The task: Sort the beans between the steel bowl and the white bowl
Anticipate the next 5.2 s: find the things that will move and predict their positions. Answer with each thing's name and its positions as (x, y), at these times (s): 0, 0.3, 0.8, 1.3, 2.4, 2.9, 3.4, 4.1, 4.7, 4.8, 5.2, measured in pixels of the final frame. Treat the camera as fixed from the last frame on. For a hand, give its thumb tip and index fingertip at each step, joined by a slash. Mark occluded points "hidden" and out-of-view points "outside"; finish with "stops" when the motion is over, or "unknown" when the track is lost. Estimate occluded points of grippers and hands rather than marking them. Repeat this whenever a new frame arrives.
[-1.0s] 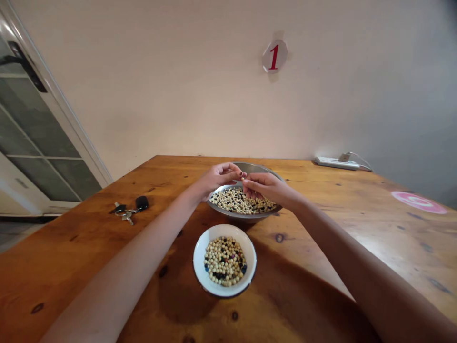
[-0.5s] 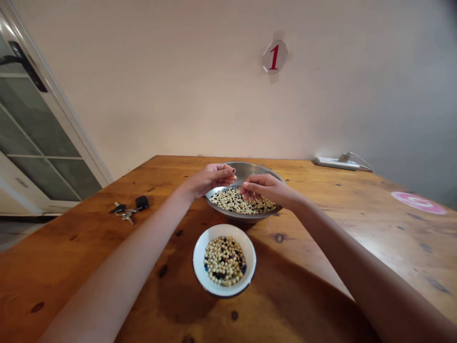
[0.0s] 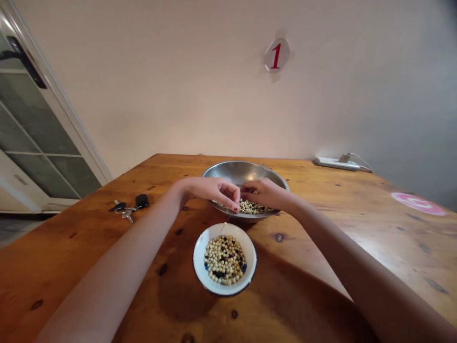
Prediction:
thin thread: (226, 222) (227, 222) (232, 225) (240, 177) (232, 166) stops
small pale bean: hidden hidden (247, 199) (241, 183) (247, 172) stops
left hand: (236, 210)/(235, 208) (234, 216)/(234, 213) (231, 216)/(238, 219) (240, 178)/(239, 178) (231, 164)/(227, 165) stops
right hand: (242, 197)/(242, 200) (247, 212)/(240, 215) (245, 207)/(238, 209) (243, 190)/(240, 190) (252, 172)/(247, 167) (252, 172)/(247, 168) (252, 172)/(247, 168) (253, 170)/(248, 169) (252, 170)/(250, 170) stops

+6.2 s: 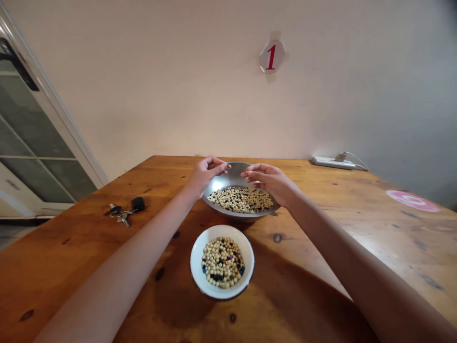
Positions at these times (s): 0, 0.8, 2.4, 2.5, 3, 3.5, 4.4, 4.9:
thin thread: (230, 167) (237, 173) (228, 188) (233, 178) (249, 169) (245, 170) stops
left hand: (227, 166)/(224, 166) (234, 174)/(230, 174) (235, 205)/(235, 205) (232, 210)/(234, 211) (237, 182)/(231, 175) (233, 176)/(227, 170) (233, 173)/(235, 169) (233, 173)/(234, 169)
right hand: (249, 172)/(248, 173) (248, 172)/(246, 173) (230, 184)/(230, 187) (238, 173)/(238, 174) (255, 166)/(261, 165) stops

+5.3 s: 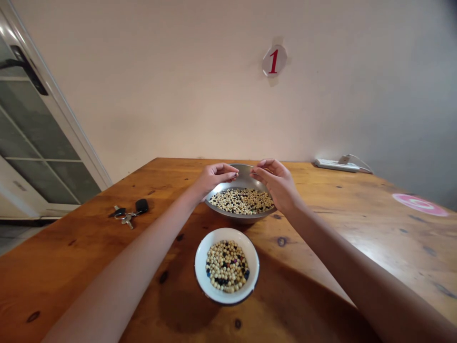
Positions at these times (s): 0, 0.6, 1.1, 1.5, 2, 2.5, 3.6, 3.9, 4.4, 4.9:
thin thread: (249, 173) (247, 174) (244, 176) (246, 180) (244, 221) (235, 219) (228, 164) (180, 145) (151, 133) (82, 79)
small cream bean: (237, 173) (237, 174) (243, 176) (242, 182) (242, 206) (227, 224) hidden hidden hidden hidden
left hand: (237, 176)/(238, 173) (237, 178)/(238, 174) (240, 181)/(246, 176) (240, 183)/(245, 183) (239, 209)/(250, 211) (230, 219)/(242, 224) (220, 159)/(225, 155) (174, 139)/(171, 134) (140, 125)/(132, 124) unknown
right hand: (256, 169)/(261, 167) (254, 170)/(259, 169) (249, 174)/(252, 172) (254, 170)/(255, 172) (254, 170)/(253, 173) (253, 171)/(253, 174) (248, 172)/(249, 174) (228, 191)/(225, 191) unknown

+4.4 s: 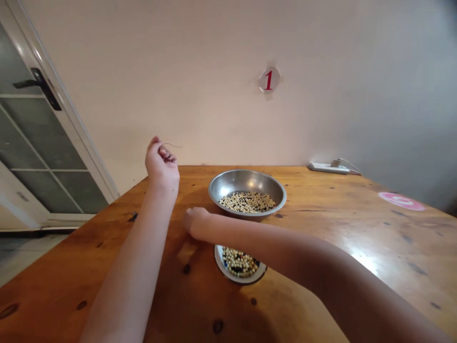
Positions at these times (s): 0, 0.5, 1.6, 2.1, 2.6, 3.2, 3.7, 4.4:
thin thread: (172, 145) (165, 122) (227, 206) (234, 207) (233, 216) (237, 218) (239, 220) (240, 221)
small bean: hidden hidden hidden (257, 202) (245, 221) (246, 226) stops
left hand: (164, 139)/(157, 138) (139, 86)/(111, 76) (228, 212)/(230, 203) (232, 215)/(236, 209) (224, 213)/(218, 215) (227, 217)/(221, 223) (229, 218)/(223, 225) (231, 220)/(226, 225)

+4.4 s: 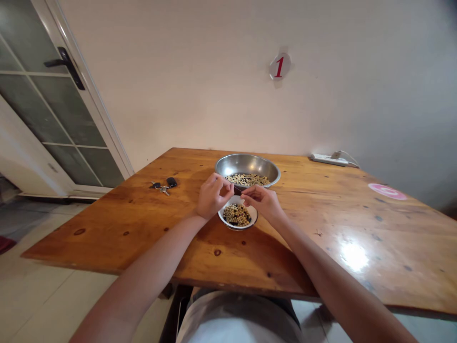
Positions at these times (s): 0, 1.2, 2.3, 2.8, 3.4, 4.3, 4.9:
thin thread: (239, 189) (231, 181) (237, 185) (236, 182) (241, 183) stops
left hand: (231, 188)/(227, 190) (224, 179)/(223, 176) (237, 186)/(237, 185) (235, 184)/(238, 182) (238, 185)/(241, 184) stops
right hand: (242, 197)/(244, 195) (246, 196)/(242, 191) (250, 183)/(248, 182) (242, 176)/(240, 177) (247, 180)/(245, 175) stops

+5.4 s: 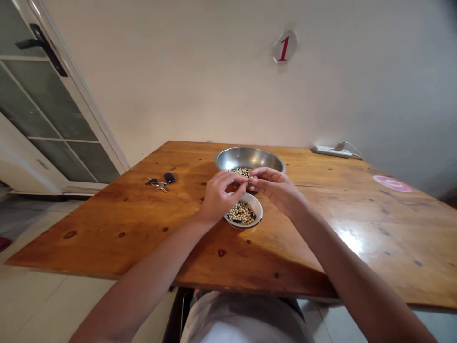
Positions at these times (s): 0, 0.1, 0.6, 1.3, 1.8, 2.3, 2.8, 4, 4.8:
thin thread: (248, 181) (248, 181) (249, 180) (244, 175) (242, 177) (239, 175) (238, 175) (249, 191) (248, 189)
left hand: (247, 184)/(250, 184) (246, 184)/(249, 184) (245, 183)/(250, 182) (233, 173)/(241, 172) (243, 182)/(243, 184) (239, 177)/(237, 181) (238, 176)/(237, 181) (249, 195)/(248, 204) (248, 190)/(243, 201)
right hand: (254, 181)/(252, 175) (253, 182)/(251, 176) (256, 177)/(256, 178) (252, 181)/(255, 182) (248, 170)/(249, 170) (244, 161)/(242, 164) (257, 180)/(252, 183) (254, 188)/(252, 189) (254, 185)/(252, 185)

